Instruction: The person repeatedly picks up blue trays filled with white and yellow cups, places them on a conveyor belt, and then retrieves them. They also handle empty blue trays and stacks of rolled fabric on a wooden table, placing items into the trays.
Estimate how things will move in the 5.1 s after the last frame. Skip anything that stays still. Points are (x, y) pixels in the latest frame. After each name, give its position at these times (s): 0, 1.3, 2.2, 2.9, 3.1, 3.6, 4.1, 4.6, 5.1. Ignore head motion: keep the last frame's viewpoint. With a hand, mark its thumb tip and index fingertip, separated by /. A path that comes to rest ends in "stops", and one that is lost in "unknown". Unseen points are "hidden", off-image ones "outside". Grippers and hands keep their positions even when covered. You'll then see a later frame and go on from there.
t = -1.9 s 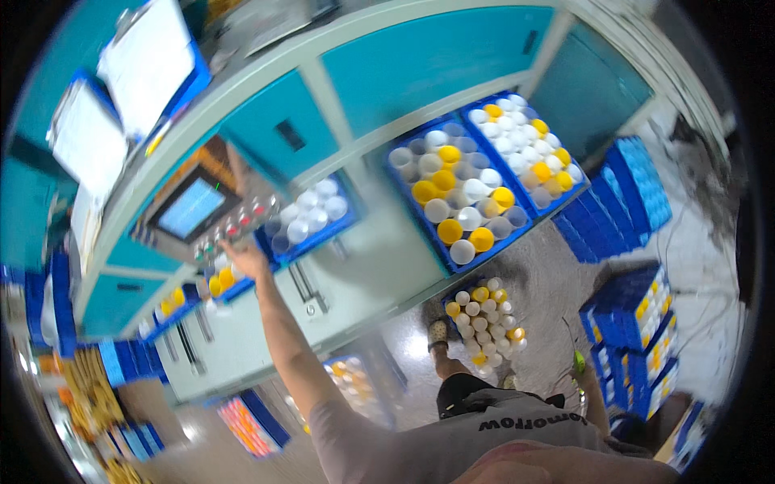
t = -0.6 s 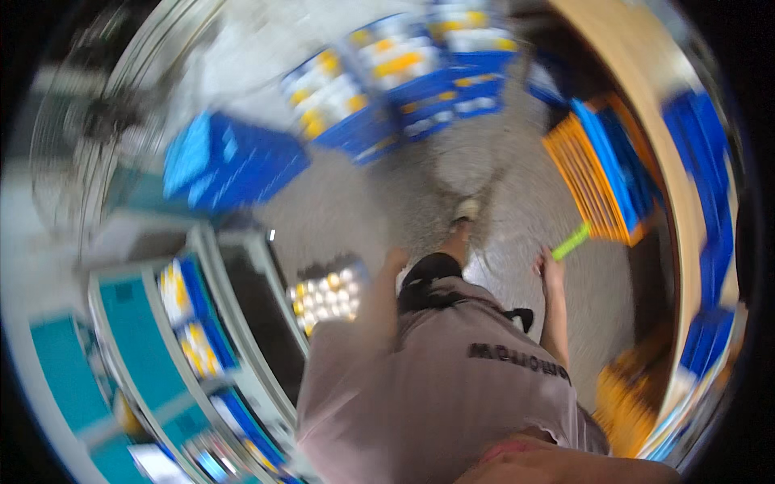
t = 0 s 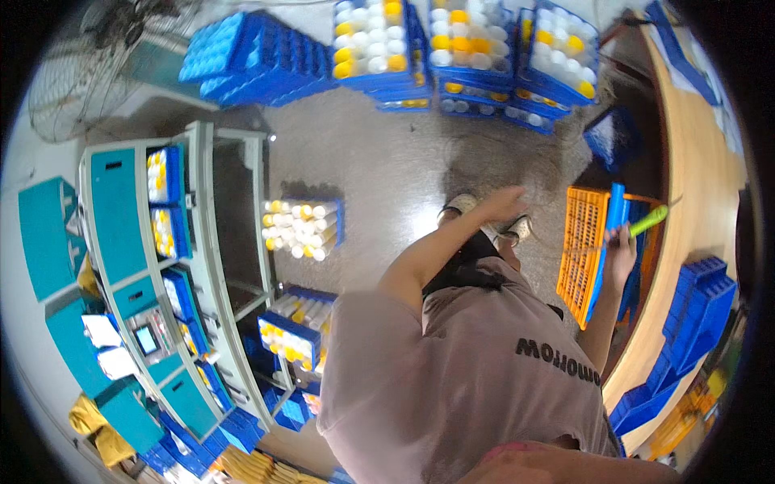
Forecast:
green-handled tool: (648, 220) (698, 204) (698, 204) (698, 204) (698, 204) (698, 204) (698, 204) (698, 204) hidden
blue plastic tray: (636, 409) hidden (706, 335) (682, 325) stops
blue plastic tray: hidden (635, 192) (635, 192) (689, 364) hidden (710, 374) (661, 360) stops
blue plastic tray: (670, 367) (670, 367) (670, 367) (634, 429) (633, 433) (621, 418) (619, 412) (614, 431) (614, 431)
small blue plastic tray: hidden (675, 420) (651, 432) stops
blue plastic tray: (700, 302) (700, 302) (700, 302) (700, 302) (700, 302) (700, 302) (700, 302) (587, 470) outside
left hand: (527, 205)/(523, 197) (696, 272)/(700, 269) (680, 338)/(687, 326) (685, 337)/(690, 329) (693, 344)/(697, 333) (688, 349)/(693, 336) (657, 323)/(668, 315) (612, 431)/(624, 430) (601, 437)/(615, 430)
right hand: (626, 228)/(622, 226) (694, 337)/(694, 343) (655, 429)/(658, 433) (620, 453)/(622, 452) (597, 483)/(606, 470) (615, 425)/(616, 424) (603, 421)/(609, 420) (569, 474)/(571, 477) outside

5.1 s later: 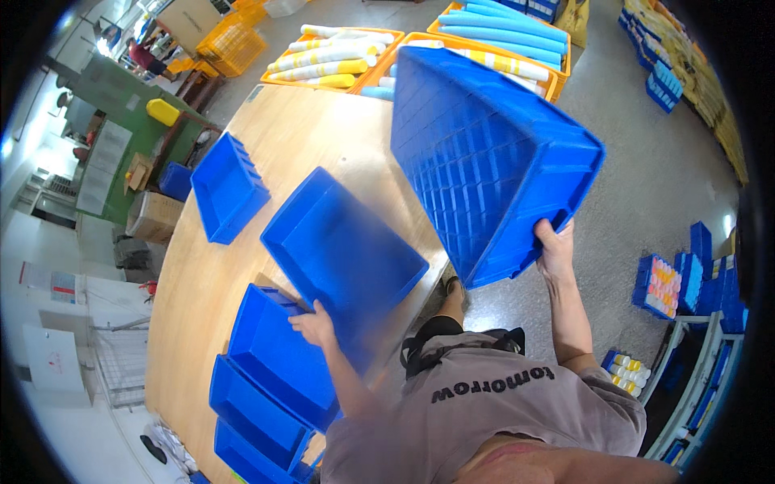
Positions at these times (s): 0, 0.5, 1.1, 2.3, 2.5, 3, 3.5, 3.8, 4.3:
blue plastic tray: (490, 163) (395, 181) (387, 177) (388, 187) stops
blue plastic tray: (343, 260) (326, 281) (313, 287) stops
short stack of white cups: (424, 105) (424, 105) (405, 107) (351, 185) (349, 198) (348, 192) hidden hidden hidden
short stack of white cups: hidden (453, 81) (453, 81) (453, 81) (453, 81) (453, 81) (453, 81) (453, 81) (426, 71)
translucent white cup: hidden hidden hidden hidden hidden (331, 179) (339, 149) stops
translucent white cup: hidden hidden hidden hidden hidden hidden (328, 193) (321, 175) (321, 175)
left hand: (316, 302)/(290, 319) (313, 331)/(298, 341) (423, 136)/(401, 120) (357, 195)/(347, 175) (347, 201)/(344, 183) (341, 212)/(333, 195) (317, 195)/(306, 191) (376, 184)/(367, 185) (451, 138)/(435, 128)
right hand: (536, 221)/(532, 197) (466, 209)/(461, 207) (413, 116)/(409, 99) (352, 174)/(344, 189) (331, 186)/(330, 201) (348, 171)/(341, 189) (382, 138)/(376, 162) (456, 95)/(455, 92) (432, 86)/(434, 80)

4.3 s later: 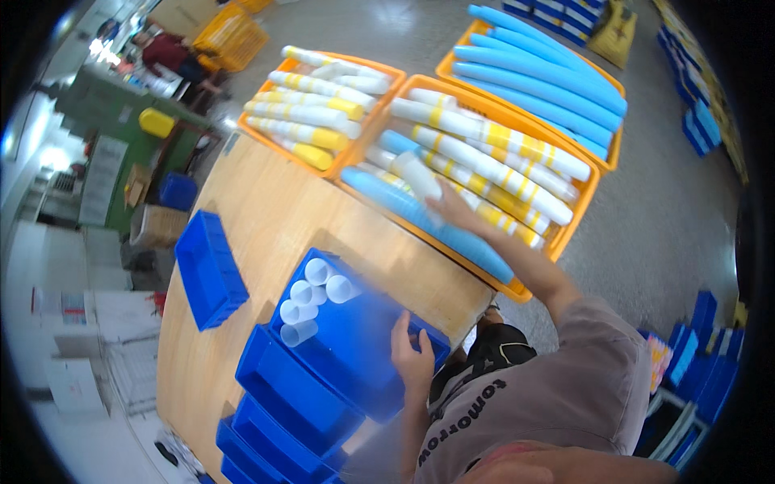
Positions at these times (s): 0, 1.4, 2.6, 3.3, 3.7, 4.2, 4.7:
short stack of white cups: (418, 177) (354, 386) hidden hidden hidden hidden hidden
short stack of blue cups: (400, 143) (400, 143) (400, 143) (448, 276) (527, 306) hidden hidden
long stack of blue cups: (426, 221) (426, 221) (426, 221) (426, 221) (426, 221) (436, 227) (450, 219)
left hand: (421, 331)/(405, 315) (343, 381)/(341, 372) (310, 332)/(280, 326) (438, 299)/(448, 285) (518, 340)/(507, 302) (477, 362)/(473, 343) (529, 302)/(521, 287)
right hand: (424, 203)/(430, 181) (375, 298)/(367, 310) (411, 205)/(415, 195) (473, 265)/(450, 246) (525, 296)/(530, 284) (503, 286)/(517, 246) (510, 276)/(506, 244)

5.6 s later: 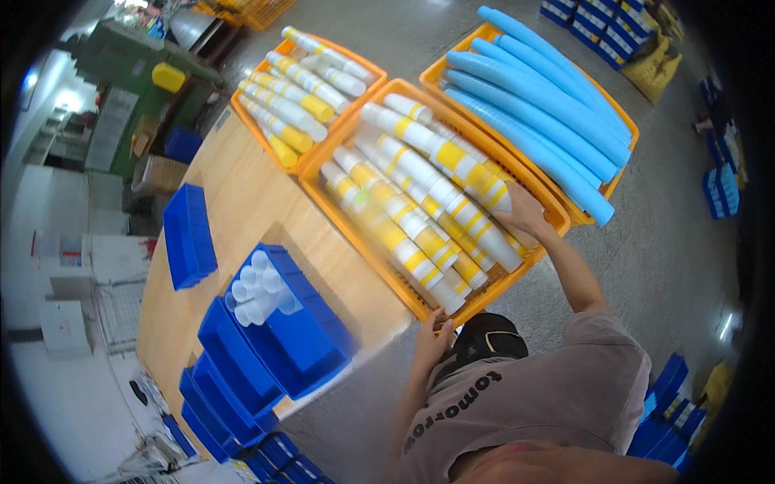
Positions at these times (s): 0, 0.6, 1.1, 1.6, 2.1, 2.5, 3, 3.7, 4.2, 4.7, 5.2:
long stack of white and yellow cups: (438, 151) (307, 241) (310, 449) (307, 438) (279, 394) (273, 414) (274, 432) (278, 414) (276, 392) (272, 401) (276, 395)
translucent white cup: hidden hidden hidden hidden hidden hidden (268, 343) (270, 328) stops
yellow cup: hidden hidden hidden hidden hidden hidden hidden hidden (289, 352) (294, 331) (294, 331)
left hand: (452, 321)/(444, 309) (330, 331)/(337, 302) (258, 392)/(279, 376) (257, 383)/(274, 381) (249, 352)/(277, 351) (248, 370)/(274, 370) (246, 383)/(265, 381) (248, 384)/(276, 379) unknown
right hand: (500, 215)/(508, 182) (435, 302)/(432, 268) (283, 390)/(266, 375) (256, 350)/(260, 354) (262, 343)/(264, 343) (273, 325)/(270, 335) (257, 355)/(262, 352) (274, 355)/(271, 358) (286, 350)/(285, 344) (277, 357)/(278, 355) (287, 346)/(289, 342)

